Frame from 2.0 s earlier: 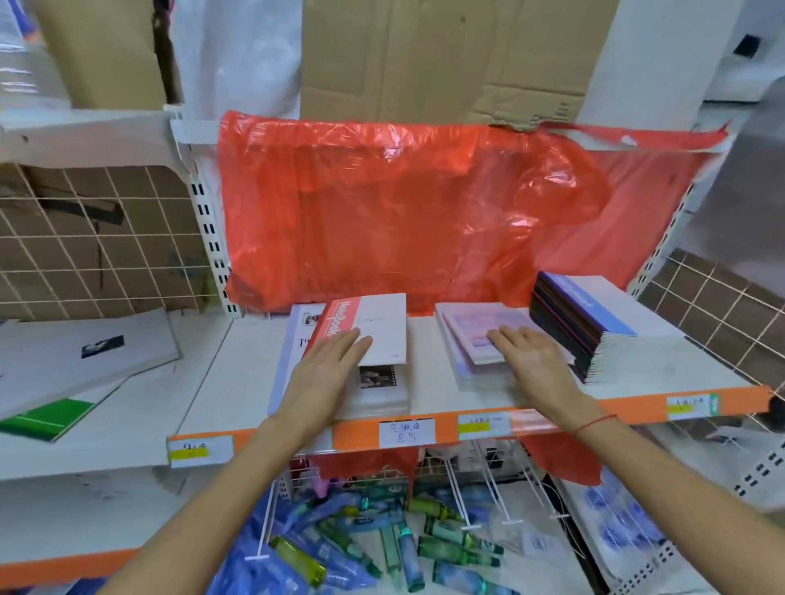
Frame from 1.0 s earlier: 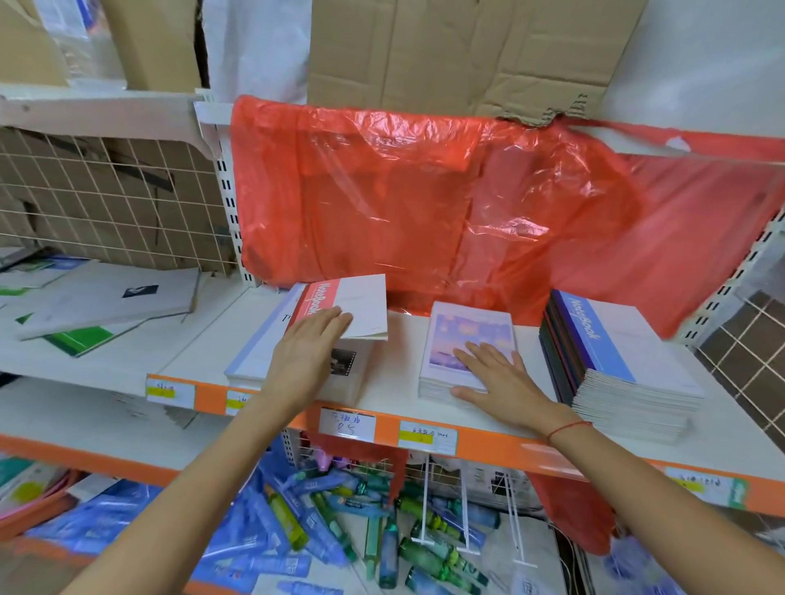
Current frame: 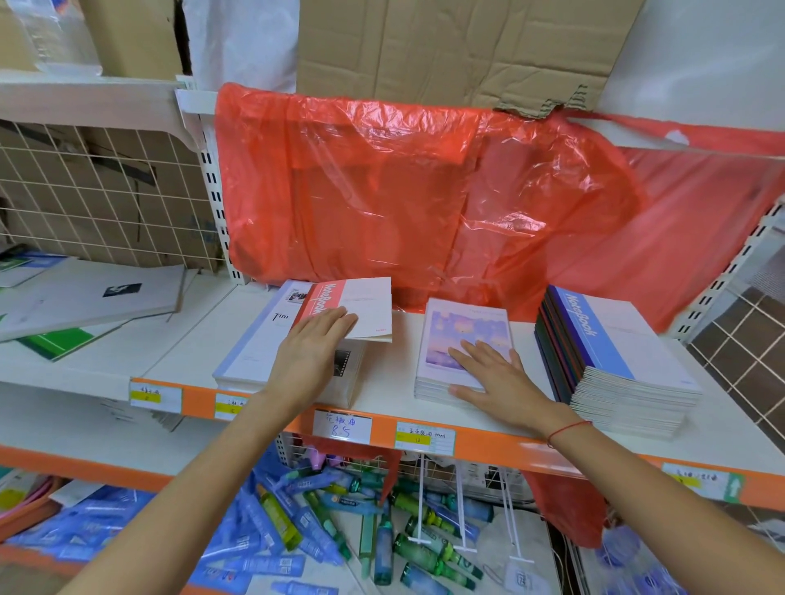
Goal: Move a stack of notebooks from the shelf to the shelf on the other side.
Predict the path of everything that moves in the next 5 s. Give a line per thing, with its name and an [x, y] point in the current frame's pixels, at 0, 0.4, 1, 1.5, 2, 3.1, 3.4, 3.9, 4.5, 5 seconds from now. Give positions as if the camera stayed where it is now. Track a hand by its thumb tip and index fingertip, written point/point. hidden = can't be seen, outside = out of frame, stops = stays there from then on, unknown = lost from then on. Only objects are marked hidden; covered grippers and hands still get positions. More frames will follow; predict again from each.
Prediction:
red and white notebook: [347, 309] [350, 307] [417, 300] [624, 297] [640, 340] [648, 340] [646, 340] [650, 341] stops
left hand: [310, 362]/[343, 320] [313, 360]/[346, 319] [374, 345]/[413, 310] [592, 332]/[617, 313] [636, 386]/[626, 349] [639, 375]/[603, 323] [638, 376]/[597, 331] [641, 375]/[602, 330] stops
right hand: [456, 388]/[449, 344] [455, 388]/[449, 345] [544, 321]/[544, 283] [723, 343]/[716, 308] [715, 361]/[704, 327] [689, 373]/[680, 378] [692, 372]/[685, 381] [688, 373]/[680, 383] [690, 372]/[685, 382] [696, 373]/[691, 384]

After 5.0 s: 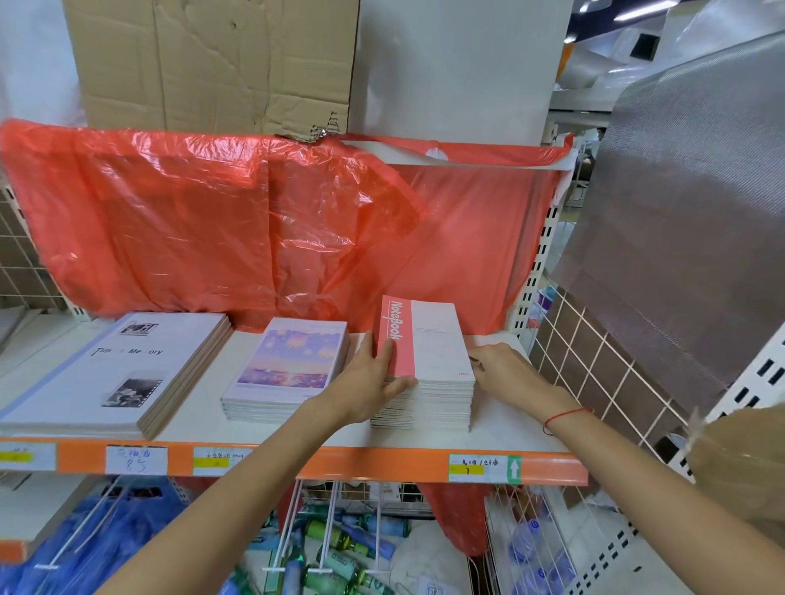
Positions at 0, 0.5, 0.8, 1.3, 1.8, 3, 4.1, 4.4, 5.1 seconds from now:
left hand: [415, 372]/[396, 329] [334, 349]/[315, 327] [144, 402]/[142, 392] outside outside outside outside outside outside
right hand: [482, 365]/[482, 376] [429, 326]/[421, 311] [262, 366]/[250, 326] outside outside outside outside outside outside

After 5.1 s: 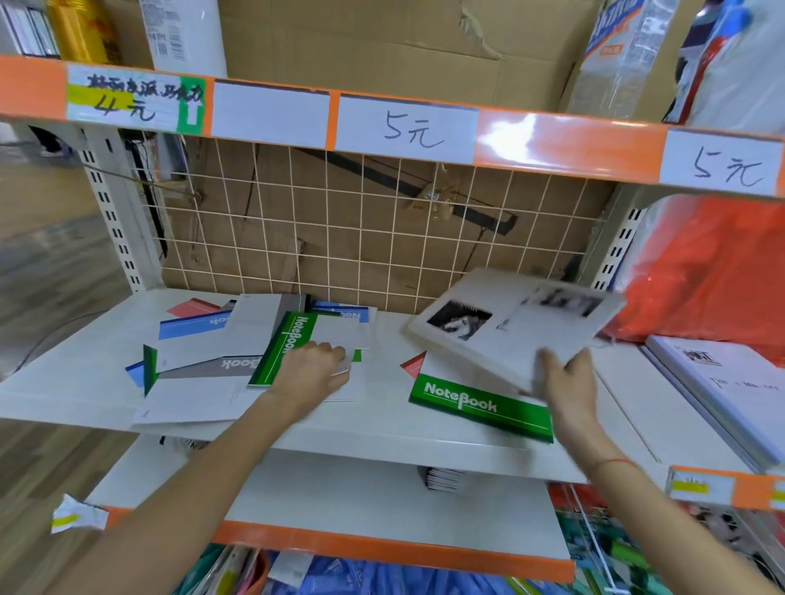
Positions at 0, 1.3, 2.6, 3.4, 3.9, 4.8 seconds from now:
white Time Memory notebook: [515, 325] [446, 353] outside outside outside [780, 400]
green and white notebook: [307, 347] [315, 352] [784, 373] [764, 372] [768, 369] [772, 371]
left hand: [341, 378]/[334, 370] [287, 390]/[332, 351] [636, 420]/[703, 371] [636, 417]/[679, 369] [643, 409]/[680, 367] [647, 416]/[686, 371]
right hand: [540, 354]/[549, 352] [468, 385]/[438, 357] outside outside/[779, 411] outside/[776, 409] outside/[775, 409]

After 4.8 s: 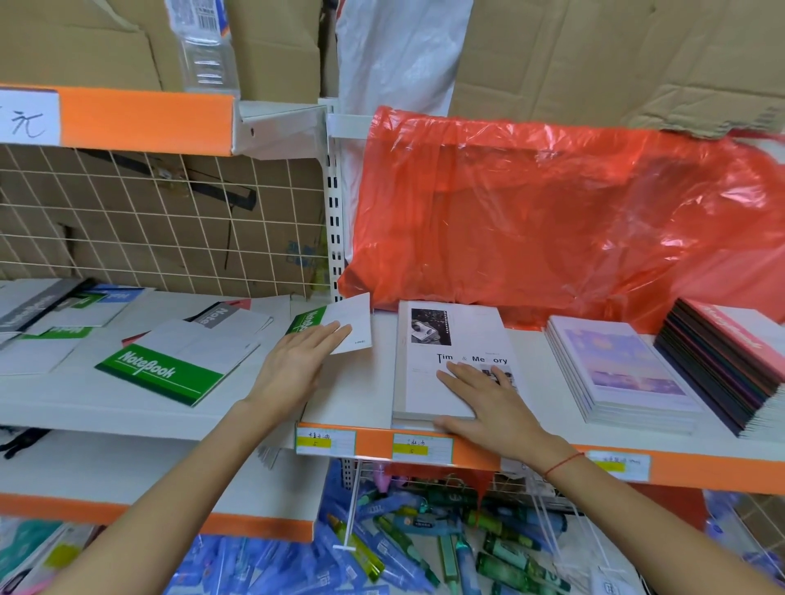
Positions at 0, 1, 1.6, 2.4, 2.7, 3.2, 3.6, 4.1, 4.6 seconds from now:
green and white notebook: [332, 325] [497, 313] outside outside outside outside outside outside outside
left hand: [304, 377]/[340, 332] [445, 364]/[505, 317] [778, 365]/outside outside outside/[776, 343] outside/[775, 345] outside/[768, 345] outside/[768, 345] [772, 377]/[700, 349]
right hand: [439, 418]/[436, 366] [648, 379]/[641, 347] outside outside outside outside outside outside outside

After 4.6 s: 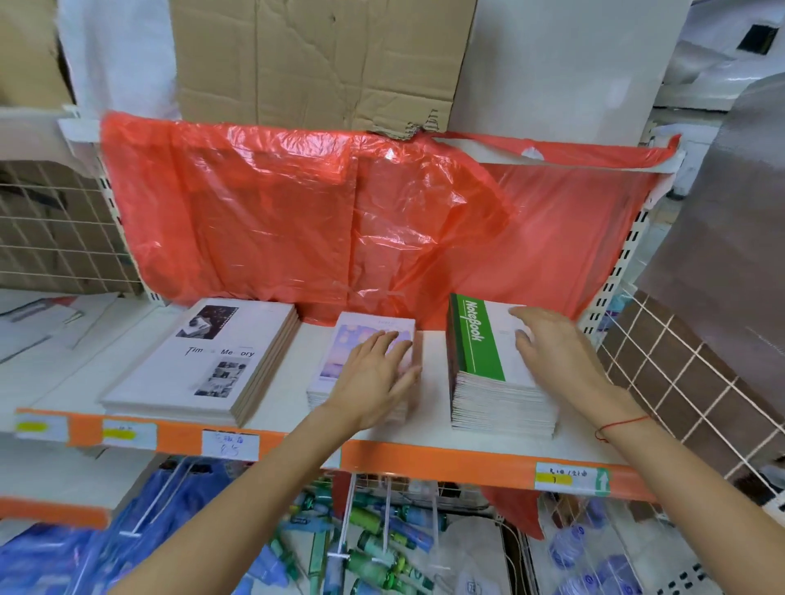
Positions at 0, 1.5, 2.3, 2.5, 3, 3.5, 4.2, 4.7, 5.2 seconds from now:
left hand: [418, 367]/[408, 342] outside outside outside outside outside outside outside outside
right hand: [522, 331]/[512, 308] outside outside outside outside outside outside outside outside

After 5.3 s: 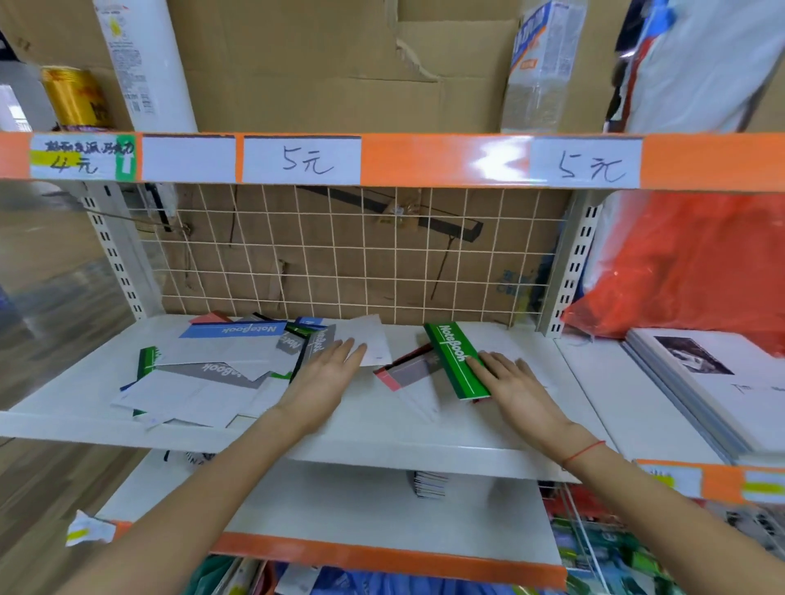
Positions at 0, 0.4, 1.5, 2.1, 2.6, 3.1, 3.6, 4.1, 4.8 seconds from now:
green and white notebook: [481, 358] [716, 369] outside outside outside outside outside outside hidden
gray and white notebook: [345, 346] [565, 350] outside outside outside outside outside outside outside
left hand: [308, 387]/[353, 344] [524, 384]/[557, 355] outside outside outside outside outside outside outside
right hand: [517, 421]/[485, 373] [770, 429]/[719, 378] outside outside outside outside outside outside outside

